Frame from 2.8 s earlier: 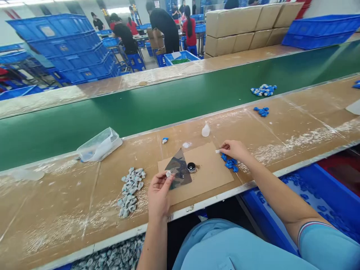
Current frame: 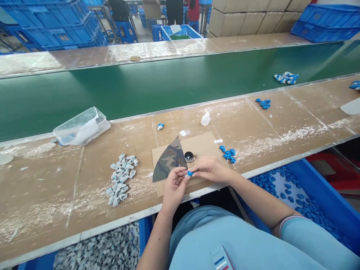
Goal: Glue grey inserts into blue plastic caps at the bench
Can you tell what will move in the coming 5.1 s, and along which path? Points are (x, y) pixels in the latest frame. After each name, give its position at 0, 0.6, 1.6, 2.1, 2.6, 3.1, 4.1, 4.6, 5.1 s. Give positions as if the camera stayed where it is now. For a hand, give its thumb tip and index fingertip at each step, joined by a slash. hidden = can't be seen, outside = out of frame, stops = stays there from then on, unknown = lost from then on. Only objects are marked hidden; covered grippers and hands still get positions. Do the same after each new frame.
grey insert: (187, 175) (178, 162) (162, 135) stops
blue plastic cap: (190, 173) (180, 159) (166, 136) stops
grey insert: hidden hidden hidden (168, 167) (181, 170) (184, 175) (185, 180) (188, 182) (187, 177)
blue plastic cap: hidden hidden (199, 154) (193, 155) (193, 158) (188, 174) (189, 177) (191, 179) (190, 173)
left hand: (190, 177)/(185, 170) (179, 162)/(171, 159) (138, 163)/(140, 160) (168, 167)/(169, 162) (183, 172)/(179, 165) (186, 177)/(183, 168) (185, 181)/(184, 168) (188, 182)/(186, 168) (190, 176)/(183, 168)
right hand: (192, 174)/(188, 174) (211, 151)/(207, 151) (200, 155)/(195, 153) (195, 155)/(189, 154) (195, 161)/(191, 158) (189, 176)/(186, 174) (192, 178)/(187, 178) (194, 182)/(190, 180) (192, 178)/(185, 170)

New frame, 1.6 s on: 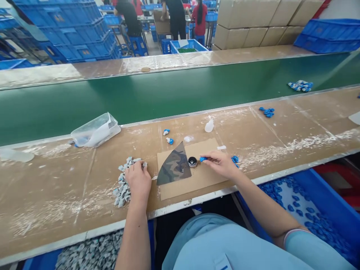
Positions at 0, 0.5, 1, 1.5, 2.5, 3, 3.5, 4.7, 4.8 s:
grey insert: hidden (173, 171) (185, 174) (188, 179) (188, 184) (191, 186) (191, 182) (161, 143) (161, 143)
blue plastic cap: (202, 159) (197, 160) (197, 163) (192, 178) (192, 181) (195, 183) (193, 178) (164, 141) (164, 141)
left hand: (144, 166)/(146, 163) (172, 171)/(173, 166) (186, 176)/(183, 170) (190, 182)/(187, 173) (188, 185)/(187, 172) (191, 186)/(190, 172) (193, 180)/(187, 172) (160, 147)/(157, 142) (154, 153)/(151, 149)
right hand: (203, 160)/(199, 158) (198, 160)/(193, 159) (198, 166)/(195, 163) (193, 180)/(189, 178) (195, 183)/(190, 182) (197, 186)/(193, 185) (195, 182)/(189, 174) (233, 159)/(230, 157) (233, 159)/(231, 157)

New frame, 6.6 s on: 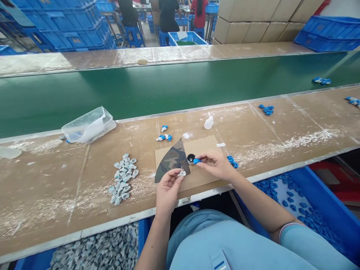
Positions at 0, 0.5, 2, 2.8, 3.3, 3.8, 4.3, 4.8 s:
grey insert: (182, 173) (186, 179) hidden hidden hidden hidden hidden hidden
blue plastic cap: (196, 160) (190, 176) hidden hidden hidden hidden hidden hidden
grey insert: hidden hidden (133, 174) (171, 172) (183, 171) (187, 177) (187, 171) (159, 141)
blue plastic cap: hidden hidden (224, 150) (196, 157) (196, 160) (191, 175) (190, 168) (162, 138)
left hand: (184, 176)/(180, 170) (190, 181)/(184, 170) (136, 174)/(135, 171) (174, 174)/(171, 170) (184, 174)/(181, 169) (189, 179)/(186, 170) (189, 170)/(183, 163) (162, 144)/(159, 141)
right hand: (197, 163)/(194, 160) (192, 179)/(189, 177) (221, 153)/(220, 150) (197, 157)/(193, 157) (196, 161)/(193, 159) (192, 176)/(189, 175) (200, 172)/(194, 167) (230, 162)/(221, 160)

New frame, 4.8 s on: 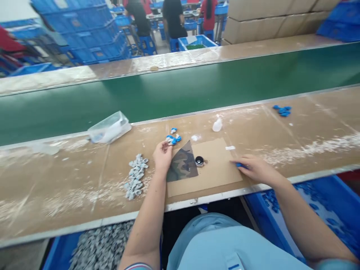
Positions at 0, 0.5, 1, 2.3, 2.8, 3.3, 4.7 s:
grey insert: hidden (138, 176) (143, 177) (190, 175) (192, 176) (193, 180) (196, 180)
blue plastic cap: (238, 165) (227, 156) (208, 158) (203, 164) (201, 170) (196, 177) (198, 178)
left hand: (170, 146)/(168, 143) (140, 179)/(139, 176) (146, 176)/(143, 173) (190, 176)/(191, 175) (191, 177)/(191, 174) (196, 181)/(195, 177) (197, 180)/(195, 179)
right hand: (238, 165)/(229, 163) (226, 157)/(224, 153) (208, 159)/(204, 157) (204, 167)/(200, 165) (202, 172)/(199, 169) (197, 179)/(195, 177) (204, 183)/(198, 174)

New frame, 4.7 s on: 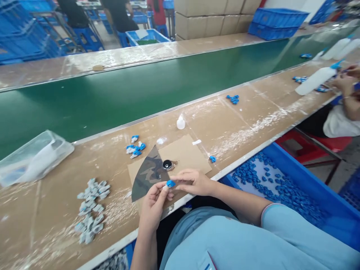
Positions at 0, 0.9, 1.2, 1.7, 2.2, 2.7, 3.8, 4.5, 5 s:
grey insert: (168, 187) (126, 162) (126, 162) (126, 162) (126, 162) (126, 162) (126, 162) (126, 162) hidden
blue plastic cap: (170, 183) (130, 164) (130, 164) (130, 164) (130, 164) (130, 164) (130, 164) (130, 164) hidden
grey insert: hidden hidden (96, 194) (162, 180) (163, 179) (164, 179) (168, 186) (143, 175) hidden
blue plastic cap: (212, 159) (208, 158) (199, 159) (180, 162) (171, 163) (171, 162) (170, 182) (144, 171) hidden
left hand: (169, 187)/(169, 185) (111, 195)/(111, 192) (104, 197)/(106, 189) (164, 181)/(161, 177) (166, 181)/(163, 176) (166, 181)/(163, 176) (169, 186)/(166, 180) (146, 174)/(141, 173) (149, 152)/(130, 145)
right hand: (178, 187)/(170, 179) (203, 162)/(204, 162) (196, 164)/(197, 161) (179, 166)/(176, 161) (174, 162)/(167, 161) (174, 161)/(167, 160) (170, 185)/(168, 184) (183, 172)/(178, 169) (192, 175)/(187, 174)

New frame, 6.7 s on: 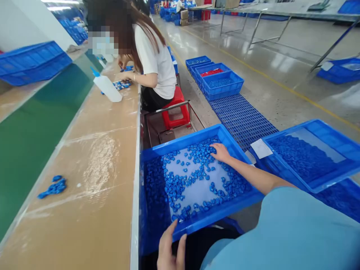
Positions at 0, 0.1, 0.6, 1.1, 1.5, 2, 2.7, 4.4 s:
blue tray of blue caps: (194, 184) (194, 184) (200, 178) (204, 180) (215, 180) (203, 182) (196, 181) (196, 181)
left hand: (185, 234)/(179, 220) (190, 230)/(184, 215) (188, 230)/(189, 217) (184, 233)/(186, 223) (178, 239)/(175, 232) (190, 230)/(188, 225) (167, 202)/(153, 205) (144, 195)/(134, 191)
right hand: (210, 154)/(207, 147) (212, 149)/(210, 143) (225, 142)/(226, 139) (234, 141)/(232, 141) (227, 129)/(229, 129) (234, 142)/(233, 142) (189, 157)/(189, 150) (151, 185)/(141, 188)

